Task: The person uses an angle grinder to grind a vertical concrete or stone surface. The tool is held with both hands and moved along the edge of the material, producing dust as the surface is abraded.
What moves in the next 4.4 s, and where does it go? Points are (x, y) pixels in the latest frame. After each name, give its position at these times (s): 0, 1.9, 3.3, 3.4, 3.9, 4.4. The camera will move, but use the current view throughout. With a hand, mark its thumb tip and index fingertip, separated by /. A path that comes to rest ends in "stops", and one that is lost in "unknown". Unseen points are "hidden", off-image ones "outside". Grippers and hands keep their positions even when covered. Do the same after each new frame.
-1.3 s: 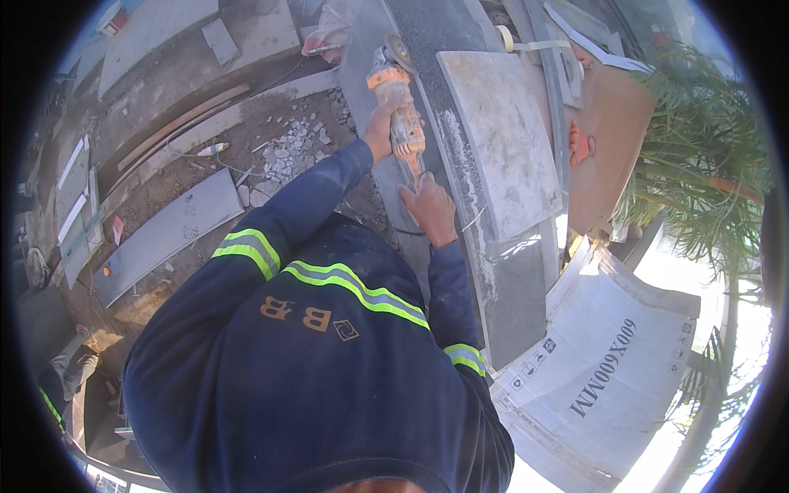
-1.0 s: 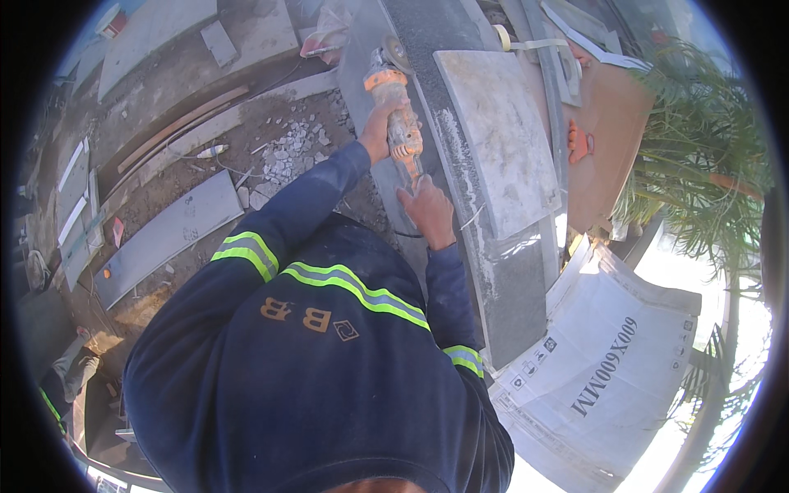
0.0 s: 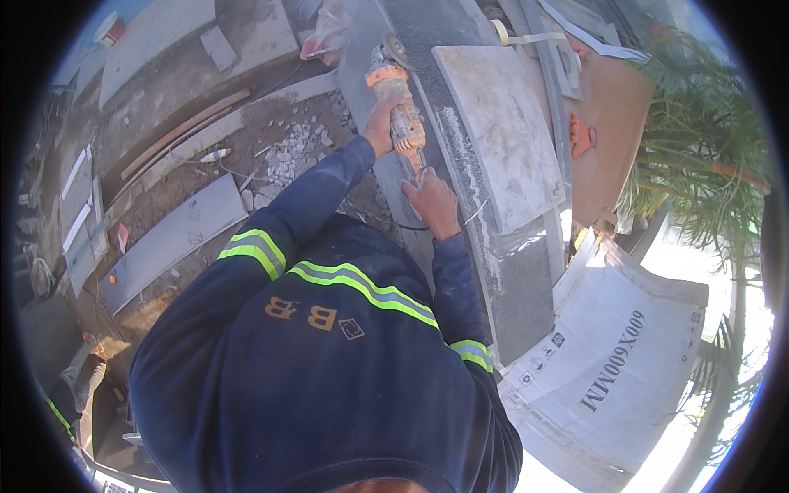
left hand: (406, 96)/(410, 99) (407, 111)/(409, 114) stops
right hand: (404, 186)/(425, 182) (405, 201)/(427, 198) (408, 192)/(429, 189) (409, 192)/(429, 188) (409, 204)/(429, 200) (410, 196)/(430, 193)

